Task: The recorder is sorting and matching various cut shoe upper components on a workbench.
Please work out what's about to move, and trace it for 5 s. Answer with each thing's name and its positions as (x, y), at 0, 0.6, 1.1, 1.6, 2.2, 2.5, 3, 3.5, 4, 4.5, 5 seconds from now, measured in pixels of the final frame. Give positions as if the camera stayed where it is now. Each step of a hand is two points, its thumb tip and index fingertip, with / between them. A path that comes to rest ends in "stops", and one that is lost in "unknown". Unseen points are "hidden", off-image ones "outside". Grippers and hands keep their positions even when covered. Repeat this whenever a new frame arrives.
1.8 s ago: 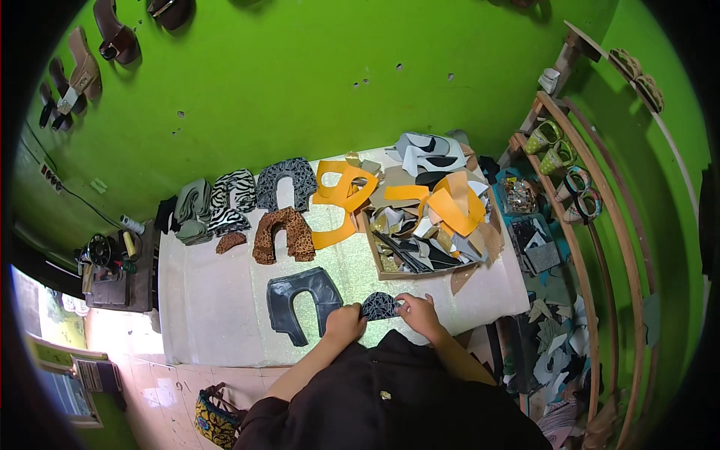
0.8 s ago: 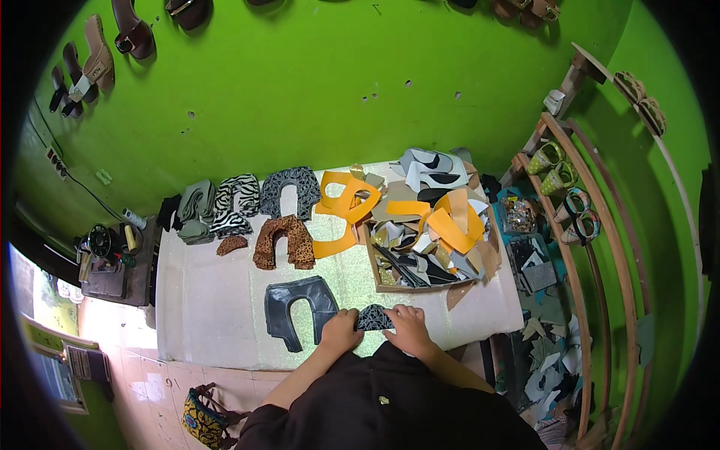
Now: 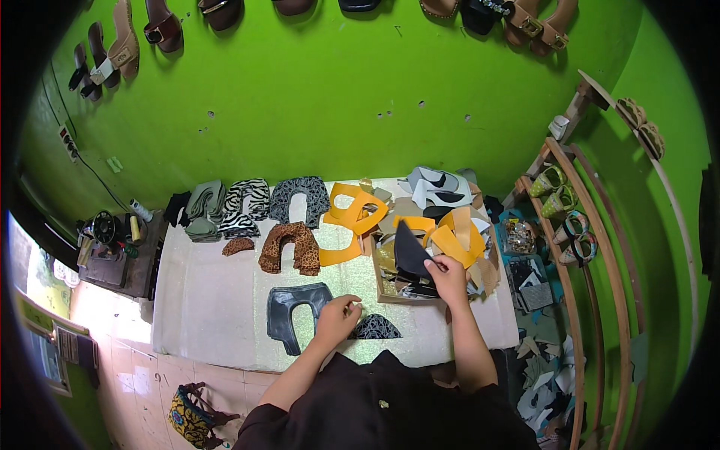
black toe piece stack: (411, 252) (388, 292) (372, 345) (370, 357) (370, 359) (370, 356) (356, 334) (335, 325) (254, 299) (243, 267) (231, 269)
left hand: (360, 308)/(359, 302) (378, 296)/(371, 285) (368, 350)/(366, 339) (366, 362)/(367, 351) (361, 363)/(366, 354) (359, 360)/(365, 351) (351, 341)/(340, 318) (323, 331)/(322, 328) (247, 305)/(246, 303) (238, 275)/(233, 272) (244, 279)/(235, 266)
right hand: (426, 265)/(429, 268) (379, 315)/(383, 299) (374, 355)/(371, 339) (372, 362)/(370, 354) (382, 360)/(374, 353) (382, 356)/(374, 350) (366, 343)/(367, 333) (351, 333)/(351, 326) (302, 321)/(301, 311) (339, 327)/(340, 319) (392, 322)/(393, 316)

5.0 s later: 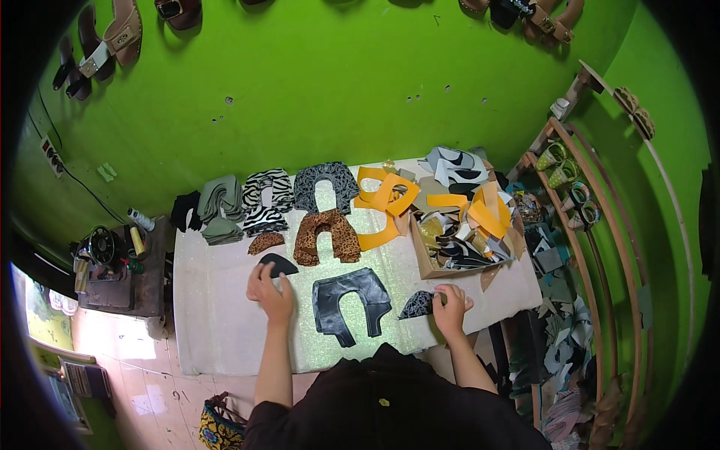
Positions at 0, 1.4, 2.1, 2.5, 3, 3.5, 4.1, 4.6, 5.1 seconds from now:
black toe piece stack: (456, 254) (463, 241) (393, 282) (398, 284) (397, 288) (395, 297) (383, 313) (355, 301) (363, 291)
left hand: (282, 277)/(271, 264) (394, 280)/(395, 273) (379, 283)/(374, 268) (379, 291)/(369, 270) (396, 311)/(381, 267) (403, 305)/(400, 272) (392, 311)/(387, 295) (346, 306)/(350, 295) (356, 294)/(354, 279)
right hand: (436, 296)/(436, 290) (476, 245)/(479, 234) (428, 279)/(410, 280) (420, 285)/(413, 299) (417, 293)/(405, 311) (405, 307)/(391, 314) (397, 315)/(391, 307) (472, 264)/(470, 254) (490, 248)/(486, 242)

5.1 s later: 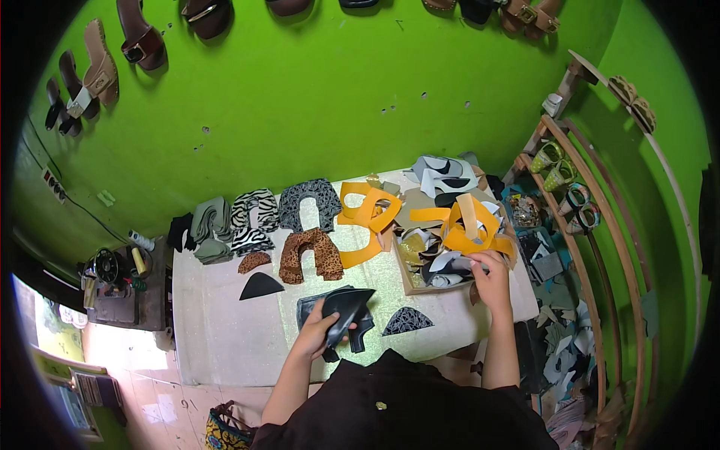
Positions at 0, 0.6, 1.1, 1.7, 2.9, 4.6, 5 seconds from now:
black toe piece stack: (343, 309) (345, 317) (352, 317) (364, 322) (336, 304) (287, 335) (265, 353)
left hand: (335, 314)/(335, 298) (338, 304)/(346, 291) (369, 339)/(357, 299) (365, 340)/(354, 300) (328, 308)/(331, 303) (281, 334)/(296, 326) (268, 360)/(266, 349)
right hand: (475, 265)/(471, 258) (406, 315)/(392, 306) (365, 312)/(360, 302) (373, 316)/(372, 309) (467, 260)/(464, 260) (319, 323)/(314, 313) (289, 347)/(276, 342)

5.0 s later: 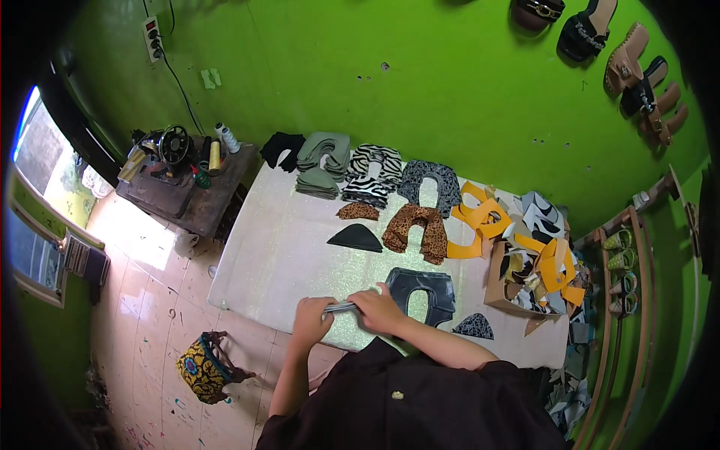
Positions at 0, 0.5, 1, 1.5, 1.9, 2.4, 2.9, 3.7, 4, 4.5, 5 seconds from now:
black toe piece stack: (341, 307) (339, 308) (335, 303) (340, 306) (338, 300) (359, 238) stops
left hand: (332, 315)/(337, 303) (331, 317)/(325, 302) (335, 319)/(316, 294) (331, 317)/(329, 304) (327, 310)/(324, 295) (356, 252)/(343, 223) (360, 253)/(340, 217) (395, 267)/(395, 249) (443, 294)/(446, 284) (474, 310)/(478, 302) (483, 310)/(481, 306)
right hand: (361, 309)/(350, 300) (355, 309)/(346, 297) (356, 309)/(349, 296) (354, 310)/(349, 300) (355, 302)/(352, 289) (369, 247)/(375, 232) (367, 244)/(367, 228) (406, 279)/(405, 269) (478, 289)/(479, 284) (502, 270)/(499, 269) (494, 310)/(491, 305)

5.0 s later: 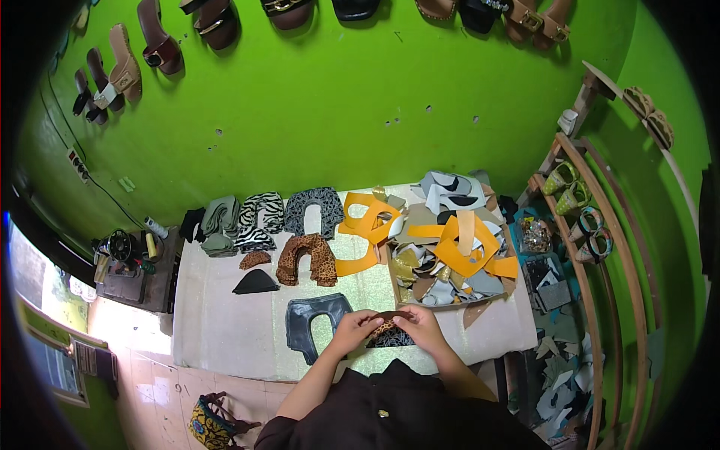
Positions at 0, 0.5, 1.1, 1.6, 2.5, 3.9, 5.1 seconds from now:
brown leopard-print toe piece: (384, 323) (357, 315) (355, 319) (352, 307) (350, 326) (255, 261) hidden
black U-shaped shoe upper: hidden (424, 278) (423, 279) (452, 262) (403, 305) (325, 278) (312, 288)
left hand: (380, 321)/(382, 316) (348, 319)/(352, 318) (347, 322)/(350, 321) (342, 314)/(343, 303) (342, 322)/(345, 316) (249, 259)/(241, 253) (259, 255)/(250, 238)
right hand: (395, 318)/(393, 312) (430, 286)/(428, 276) (429, 283)/(434, 278) (458, 276)/(457, 254) (401, 300)/(398, 271) (351, 299)/(340, 270) (333, 320)/(325, 269)

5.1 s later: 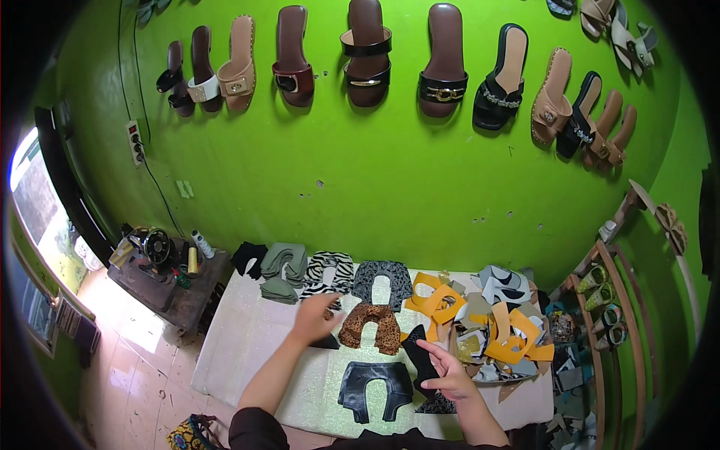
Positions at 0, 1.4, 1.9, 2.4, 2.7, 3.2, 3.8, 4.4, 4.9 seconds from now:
black U-shaped shoe upper: (420, 358) (294, 353) (239, 276) (249, 252) stops
left hand: (345, 315)/(340, 297) (280, 355)/(281, 349) (231, 273)/(227, 260) (238, 250)/(235, 242) (248, 247)/(245, 242) (256, 260)/(254, 248) (295, 331)/(291, 315) (370, 366)/(369, 351) (409, 375)/(411, 364)
right hand: (424, 386)/(420, 342) (315, 363)/(314, 356) (266, 286)/(269, 290) (268, 262)/(273, 257) (267, 261)/(269, 258) (256, 266)/(261, 252) (293, 333)/(302, 318) (440, 366)/(444, 359) (489, 333)/(493, 334)

